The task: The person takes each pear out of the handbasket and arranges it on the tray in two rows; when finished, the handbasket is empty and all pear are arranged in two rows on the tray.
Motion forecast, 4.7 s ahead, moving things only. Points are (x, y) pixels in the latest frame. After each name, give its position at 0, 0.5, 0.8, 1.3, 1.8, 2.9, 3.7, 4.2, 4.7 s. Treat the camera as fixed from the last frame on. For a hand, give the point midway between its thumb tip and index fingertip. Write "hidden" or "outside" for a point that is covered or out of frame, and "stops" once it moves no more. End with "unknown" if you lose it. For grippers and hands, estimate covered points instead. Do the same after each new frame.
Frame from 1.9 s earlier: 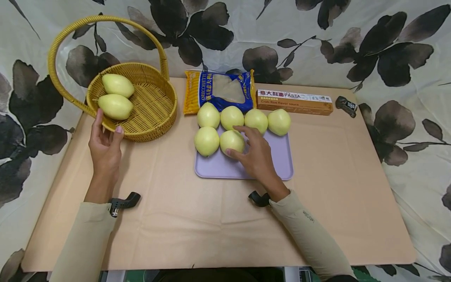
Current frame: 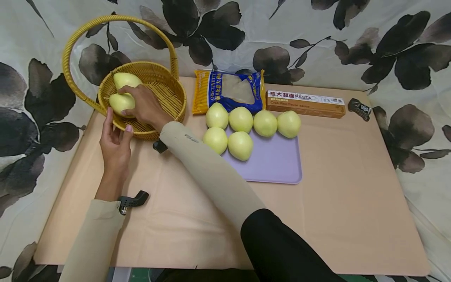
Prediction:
pale green pear: (123, 103) (128, 111) (130, 106) (164, 105) (219, 122) (267, 147) stops
right hand: (115, 102) (121, 108) (124, 103) (159, 103) (217, 120) (267, 147) (234, 119) (172, 109) (137, 99)

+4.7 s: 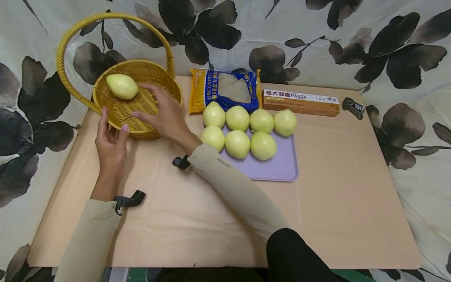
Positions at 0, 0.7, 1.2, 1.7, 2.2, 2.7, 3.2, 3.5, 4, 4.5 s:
pale green pear: (123, 86) (122, 86) (122, 87) (121, 88) (117, 102) (125, 114) (135, 107) (145, 108) (176, 122) (204, 136)
right hand: (133, 97) (117, 86) (117, 85) (115, 89) (108, 102) (116, 114) (124, 105) (136, 105) (168, 122) (197, 137)

